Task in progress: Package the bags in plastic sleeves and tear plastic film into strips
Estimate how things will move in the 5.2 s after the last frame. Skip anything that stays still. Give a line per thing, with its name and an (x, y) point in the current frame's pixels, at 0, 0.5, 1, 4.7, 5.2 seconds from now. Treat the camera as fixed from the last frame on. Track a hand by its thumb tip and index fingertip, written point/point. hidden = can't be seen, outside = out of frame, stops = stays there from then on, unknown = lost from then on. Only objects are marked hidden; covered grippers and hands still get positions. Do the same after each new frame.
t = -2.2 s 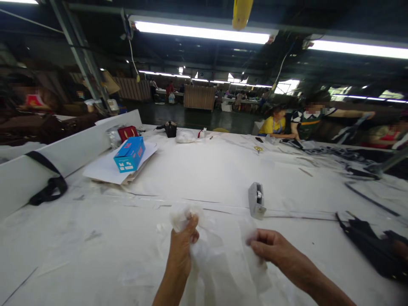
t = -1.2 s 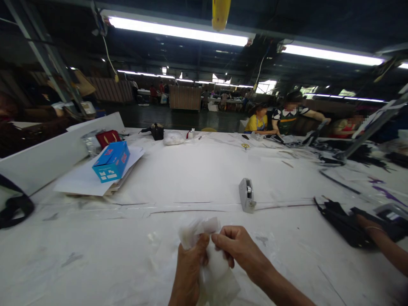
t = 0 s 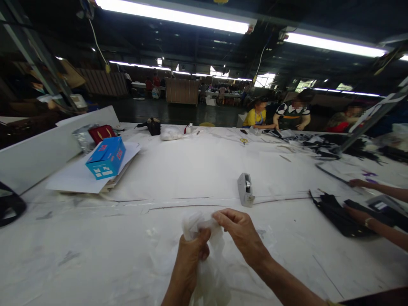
bunch of translucent plastic strips: (204, 247) (203, 246) (199, 246) hidden (203, 232)
translucent plastic strip: hidden hidden hidden (297, 247) (254, 238)
left hand: (210, 225)/(204, 241) (210, 224)/(203, 233) (204, 224)/(210, 237) unknown
right hand: (214, 213)/(212, 219) (209, 227)/(207, 221) (198, 243)/(200, 239) (299, 231)/(302, 233) (248, 234)/(248, 240)

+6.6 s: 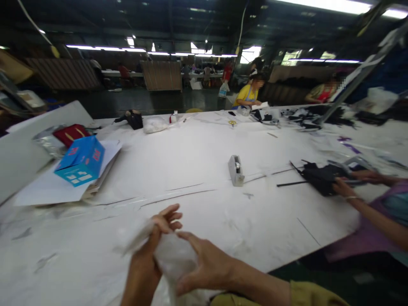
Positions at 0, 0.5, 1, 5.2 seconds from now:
bunch of translucent plastic strips: (167, 253) (145, 250) (131, 247) (113, 228)
right hand: (182, 299)/(177, 243) (237, 255)/(233, 251) (218, 199)/(219, 193) (204, 199)/(193, 202)

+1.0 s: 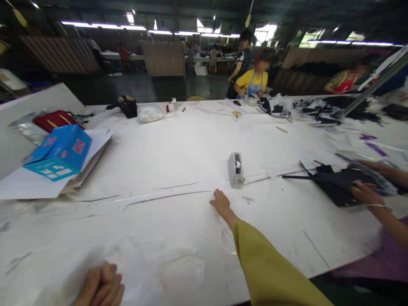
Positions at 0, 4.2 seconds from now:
bunch of translucent plastic strips: (96, 268) (41, 268)
left hand: (87, 252)/(98, 277) (84, 244)/(82, 253)
right hand: (213, 202)/(214, 195) (182, 224)/(172, 221)

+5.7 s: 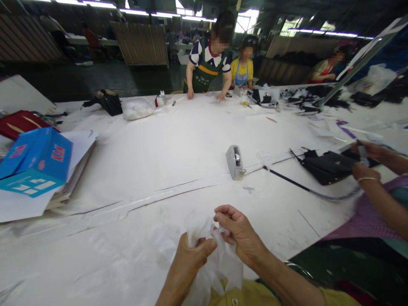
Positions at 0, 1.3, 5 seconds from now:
bunch of translucent plastic strips: (210, 253) (254, 264) (212, 192)
left hand: (216, 237)/(211, 234) (260, 234)/(250, 232) (224, 179)/(231, 186)

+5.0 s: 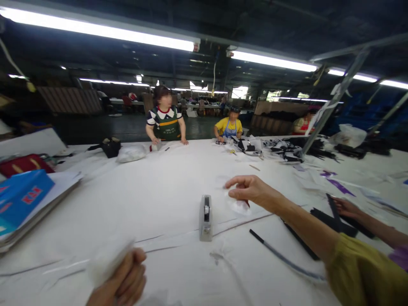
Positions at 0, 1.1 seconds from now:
bunch of translucent plastic strips: (112, 262) outside
translucent plastic strip: (238, 202) outside
left hand: (135, 245)/(147, 255) outside
right hand: (229, 194)/(224, 182) outside

